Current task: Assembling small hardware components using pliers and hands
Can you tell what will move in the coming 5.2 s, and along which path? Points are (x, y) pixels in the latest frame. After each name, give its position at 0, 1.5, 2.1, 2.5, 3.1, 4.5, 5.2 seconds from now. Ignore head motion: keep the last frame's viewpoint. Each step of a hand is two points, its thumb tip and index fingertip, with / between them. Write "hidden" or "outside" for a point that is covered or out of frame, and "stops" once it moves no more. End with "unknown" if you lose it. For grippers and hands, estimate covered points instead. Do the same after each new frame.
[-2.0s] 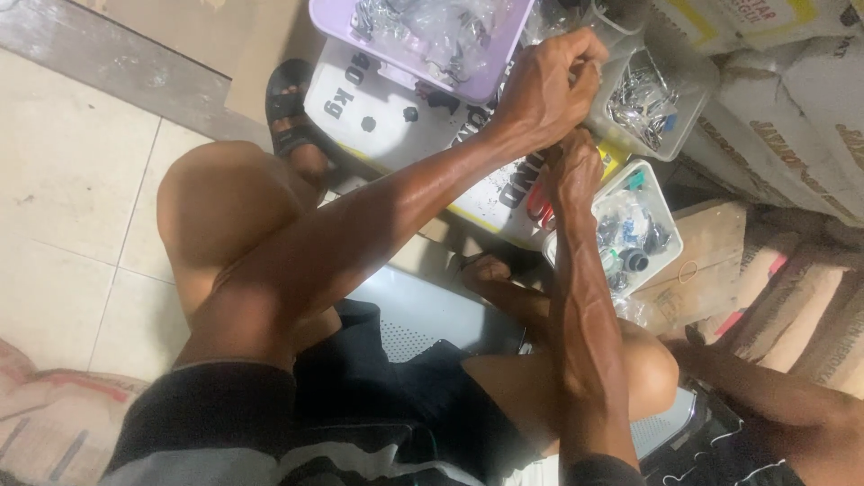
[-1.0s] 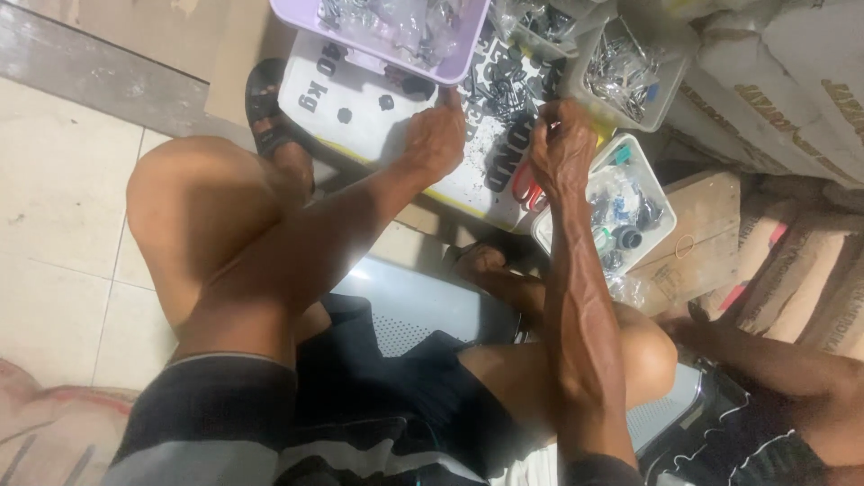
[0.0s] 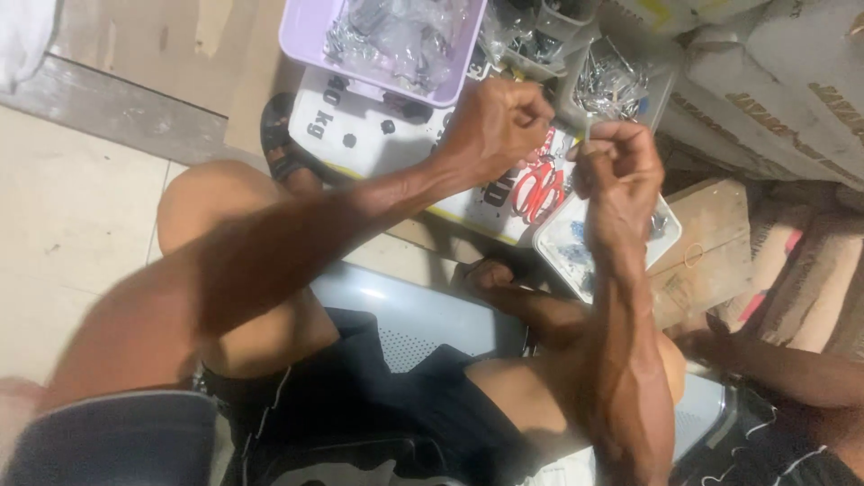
small dark metal clip: (586, 146) (541, 127) (536, 118) hidden hidden hidden hidden
left hand: (545, 121)/(548, 130) (530, 123)/(536, 128) (531, 114)/(538, 118) (498, 158)/(490, 165) (489, 179)/(485, 173) (525, 108)/(519, 130) (546, 119)/(537, 119)
right hand: (588, 140)/(597, 135) (544, 139)/(535, 140) (538, 118)/(546, 126) (547, 152)/(541, 145) (515, 153)/(521, 134) (556, 116)/(551, 115) (550, 122)/(554, 129)

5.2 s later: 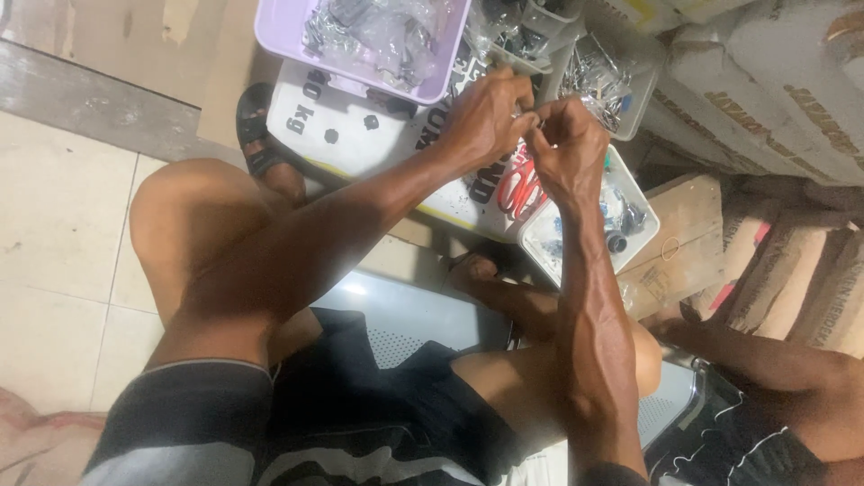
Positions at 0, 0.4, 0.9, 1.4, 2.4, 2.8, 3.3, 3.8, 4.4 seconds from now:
small metal screw: hidden hidden hidden hidden (514, 135) (528, 114) (525, 157) hidden hidden
left hand: (534, 116)/(525, 116) (521, 85)/(526, 96) (496, 97)/(508, 107) (496, 127)/(495, 138) (495, 140)/(489, 154) (526, 112)/(517, 104) (516, 156)/(513, 151) (506, 163)/(494, 154) (540, 128)/(542, 139)
right hand: (539, 119)/(543, 127) (542, 128)/(553, 132) (546, 154)/(538, 131) (528, 160)/(529, 156) (517, 149)/(516, 145) (533, 116)/(534, 117) (516, 169)/(524, 160) (523, 190)/(536, 183) (519, 141)/(522, 146)

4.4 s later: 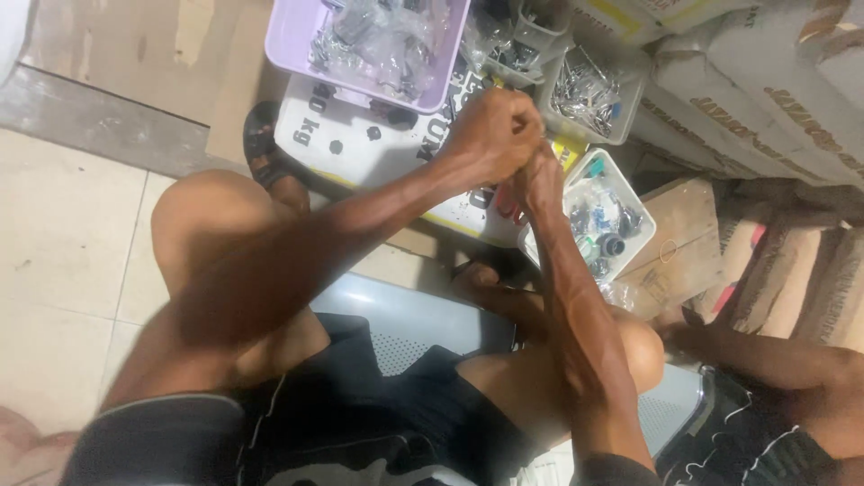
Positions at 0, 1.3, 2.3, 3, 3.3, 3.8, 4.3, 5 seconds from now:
small metal screw: hidden hidden hidden (492, 142) (511, 134) (503, 142) (514, 117) (531, 159)
left hand: (534, 129)/(537, 140) (512, 122)/(522, 127) (474, 154)/(473, 161) (477, 142)/(482, 143) (498, 144)/(501, 156) (487, 150)/(483, 160) (501, 121)/(506, 96) (472, 147)/(472, 151)
right hand: (515, 148)/(519, 152) (536, 125)/(531, 122) (518, 161)/(520, 150) (497, 154)/(502, 147) (531, 136)/(523, 129) (512, 151)/(508, 143) (523, 133)/(526, 122) (528, 161)/(530, 152)

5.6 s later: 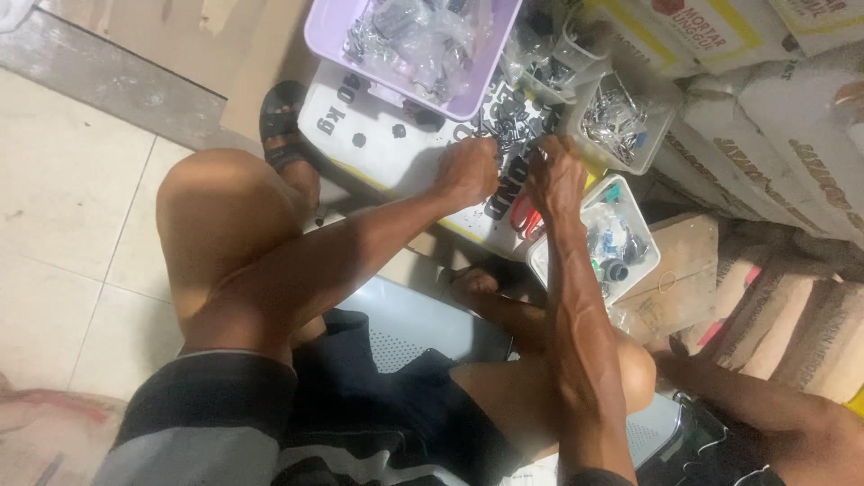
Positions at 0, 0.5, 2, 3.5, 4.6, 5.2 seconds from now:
left hand: (489, 169)/(485, 171) (495, 165)/(495, 167) (552, 147)/(546, 146) (528, 161)/(542, 146) (539, 139)/(549, 142) (565, 135)/(551, 119)
right hand: (533, 155)/(528, 147) (516, 174)/(519, 156) (546, 159)/(549, 150) (533, 159)/(542, 147) (561, 159)/(578, 144) (563, 150)/(572, 142)

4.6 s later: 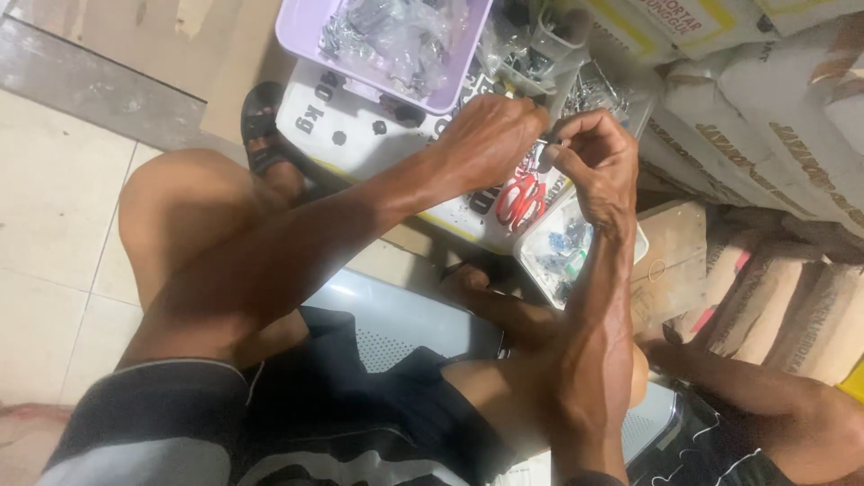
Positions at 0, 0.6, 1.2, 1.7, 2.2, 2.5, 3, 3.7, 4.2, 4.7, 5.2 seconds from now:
small dark metal clip: hidden hidden hidden hidden hidden (517, 123) (522, 136) (520, 145) (516, 167) hidden hidden
left hand: (518, 131)/(529, 133) (543, 125)/(528, 109) (490, 162)/(481, 152) (494, 134)/(491, 141) (487, 164)/(479, 163) (511, 142)/(508, 143) (514, 160)/(511, 157) (509, 148)/(510, 156) (513, 128)/(500, 146) (472, 157)/(475, 159) (481, 174)/(472, 171)
right hand: (540, 149)/(556, 134) (542, 140)/(550, 132) (529, 170)/(536, 166) (533, 164)/(534, 152) (501, 146)/(496, 133) (518, 132)/(517, 125) (517, 138)/(530, 110) (518, 142)/(522, 143) (517, 164)/(525, 165) (544, 166)/(540, 169) (490, 129)/(491, 107)

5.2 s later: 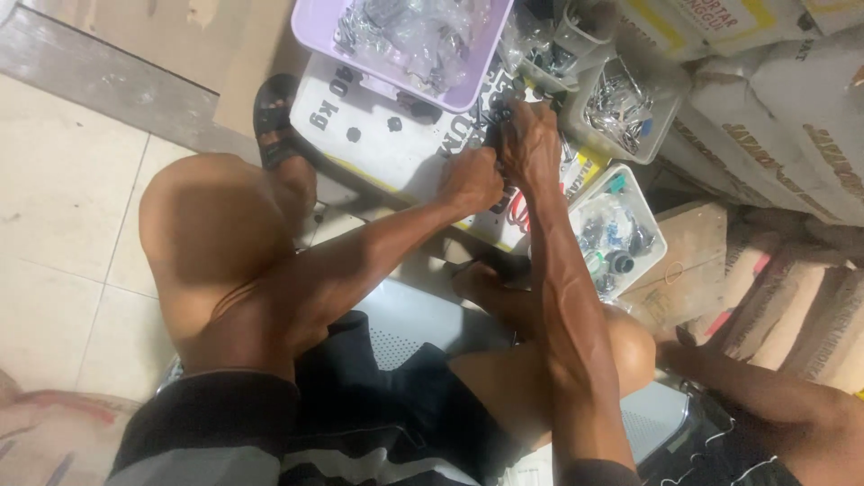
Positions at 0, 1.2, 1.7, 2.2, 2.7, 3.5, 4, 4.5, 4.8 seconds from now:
small dark metal clip: hidden (572, 141) (576, 126) (557, 155) hidden hidden hidden hidden hidden
left hand: (497, 174)/(487, 170) (540, 125)/(540, 146) (568, 111)/(562, 109) (540, 149)/(545, 139) (522, 147)/(522, 132) (590, 70)/(590, 91) (552, 111)/(556, 136) (535, 117)/(535, 137) (549, 113)/(540, 137)
right hand: (507, 127)/(509, 103) (580, 144)/(575, 144) (575, 130)/(577, 118) (562, 164)/(563, 160) (582, 165)/(580, 160) (514, 141)/(517, 148) (560, 143)/(564, 144) (572, 141)/(575, 135) (567, 134)/(565, 128)

